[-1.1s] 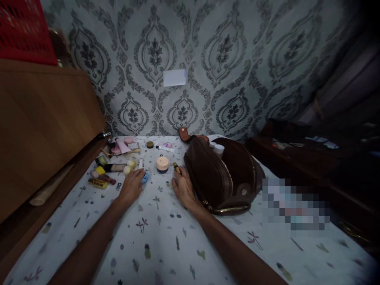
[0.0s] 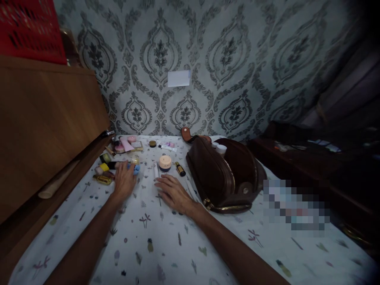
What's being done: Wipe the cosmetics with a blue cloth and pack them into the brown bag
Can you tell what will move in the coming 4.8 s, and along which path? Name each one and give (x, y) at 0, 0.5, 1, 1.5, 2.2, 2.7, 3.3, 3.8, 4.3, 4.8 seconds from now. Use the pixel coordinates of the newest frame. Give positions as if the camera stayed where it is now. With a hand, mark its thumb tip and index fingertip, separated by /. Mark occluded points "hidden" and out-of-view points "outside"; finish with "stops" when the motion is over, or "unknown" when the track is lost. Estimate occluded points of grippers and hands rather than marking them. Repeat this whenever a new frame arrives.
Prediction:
blue cloth: (136, 169) (136, 168) (147, 173) (153, 179) (161, 186) (167, 187) (165, 192) stops
small pale yellow jar: (137, 172) (144, 176) (152, 182) (164, 188) (170, 186) (172, 187) (170, 190) stops
left hand: (132, 175)/(137, 167) (137, 170)/(139, 169) (149, 178)/(150, 175) (157, 183)/(158, 173) (168, 189)/(170, 182) (168, 186)/(174, 180) (169, 190)/(170, 184) (173, 190)/(172, 185) (174, 188)/(171, 187) (171, 188)/(169, 185)
right hand: (161, 193)/(154, 186) (162, 191)/(156, 188) (166, 190)/(161, 179) (162, 195)/(163, 180) (169, 194)/(169, 184) (171, 193)/(172, 184) (168, 197)/(170, 186) (169, 199)/(171, 187) (171, 199)/(173, 190) (171, 199)/(172, 186)

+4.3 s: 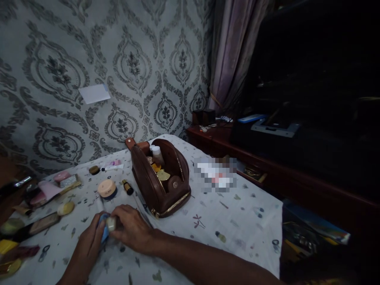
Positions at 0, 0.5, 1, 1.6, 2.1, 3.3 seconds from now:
blue cloth: (104, 227) (102, 229) (102, 227) (86, 216) (92, 212) (80, 209)
small pale yellow jar: (111, 223) (110, 222) (112, 218) hidden hidden (92, 206)
left hand: (107, 221)/(109, 219) (105, 222)/(108, 216) (105, 221)/(110, 214) (88, 217)/(89, 207) (83, 226)/(102, 208) (78, 209)/(81, 199)
right hand: (110, 235)/(109, 223) (108, 235)/(109, 217) (108, 226)/(109, 221) (121, 211)/(118, 203) (121, 206)/(118, 195) (119, 210)/(116, 201)

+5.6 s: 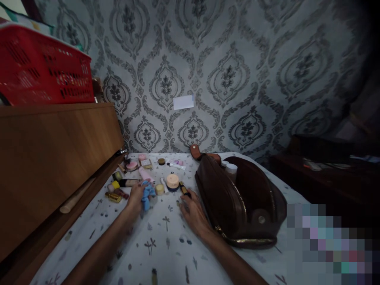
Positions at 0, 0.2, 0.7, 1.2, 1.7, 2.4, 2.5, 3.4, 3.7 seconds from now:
blue cloth: (147, 194) (151, 209) (154, 205) (157, 202) (160, 199) (158, 212) (156, 211) (151, 207) (155, 209)
pink tube with silver cap: (145, 175) (145, 175) (157, 180) (164, 189) (173, 200) (180, 215) (178, 215) (171, 221) (173, 219)
left hand: (150, 181)/(150, 180) (155, 202)/(157, 198) (145, 185)/(151, 175) unknown
right hand: (182, 204)/(179, 199) (182, 205)/(179, 199) (182, 206)/(179, 199) (181, 208)/(180, 201) (182, 208)/(181, 202) (174, 209)/(175, 213) (171, 214)/(172, 212) (170, 231)/(168, 222) (170, 232)/(167, 218)

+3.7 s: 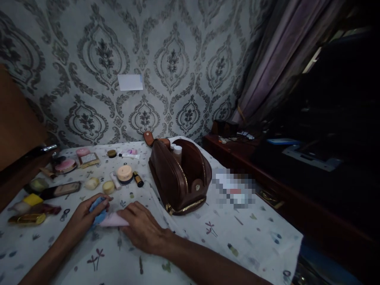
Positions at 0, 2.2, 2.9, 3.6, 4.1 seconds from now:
blue cloth: (99, 211) (100, 217) (100, 202) (97, 205) (100, 213)
pink tube with silver cap: (114, 220) (125, 223) (112, 215) stops
left hand: (111, 198)/(109, 201) (108, 205)/(107, 211) (94, 192)/(97, 181) (95, 193)/(93, 201) (105, 202)/(96, 203)
right hand: (121, 229)/(117, 215) (122, 228)/(120, 211) (127, 214)/(124, 202) stops

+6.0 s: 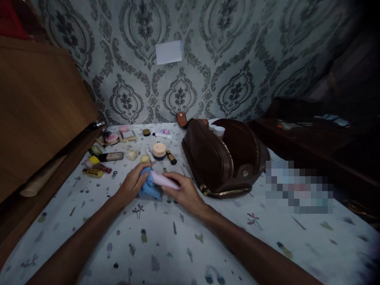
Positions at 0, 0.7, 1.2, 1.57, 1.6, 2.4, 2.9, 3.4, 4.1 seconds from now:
blue cloth: (149, 184) (147, 187) (146, 187) (143, 186) (143, 186) (134, 172) (142, 190) (138, 192) (140, 188)
pink tube with silver cap: (164, 180) (166, 194) (162, 187) (159, 185) (159, 185) (162, 182) (160, 191) (153, 189) (153, 187)
left hand: (150, 173)/(153, 168) (146, 169)/(149, 176) (145, 167)/(142, 177) (143, 166)/(143, 175) (143, 166)/(143, 175) (131, 158)/(130, 156) (145, 167)/(147, 173) (141, 165)/(141, 175) (137, 163)/(143, 167)
right hand: (163, 187)/(160, 176) (161, 183)/(159, 174) (163, 195)/(159, 181) (159, 192)/(158, 188) (158, 192)/(158, 188) (164, 178)/(161, 184) (160, 184)/(157, 191) (155, 200)/(153, 189) (152, 198)/(148, 191)

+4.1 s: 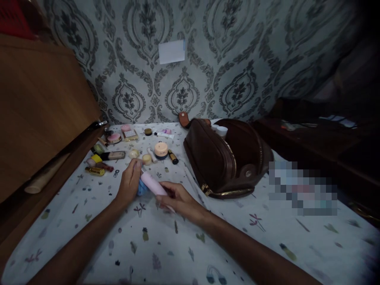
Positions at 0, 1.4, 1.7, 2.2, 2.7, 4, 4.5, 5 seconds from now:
blue cloth: (142, 187) (157, 180) (153, 179) (156, 176) (162, 178) (169, 184) (160, 180) (170, 197)
pink tube with silver cap: (154, 186) (169, 187) (170, 191) (172, 190) (174, 193) (175, 192) (175, 197) (180, 186)
left hand: (139, 162)/(145, 165) (152, 178)/(158, 172) (151, 174)/(155, 170) (153, 177)/(159, 171) (157, 182)/(163, 175) (163, 190)/(174, 181) (153, 179)/(160, 167) (165, 191)/(173, 185)
right hand: (154, 197)/(150, 190) (167, 177)/(164, 168) (165, 177)/(163, 173) (167, 174)/(163, 183) (167, 176)/(164, 170) (169, 172)/(168, 175) (168, 176)/(166, 173) (177, 164)/(171, 169)

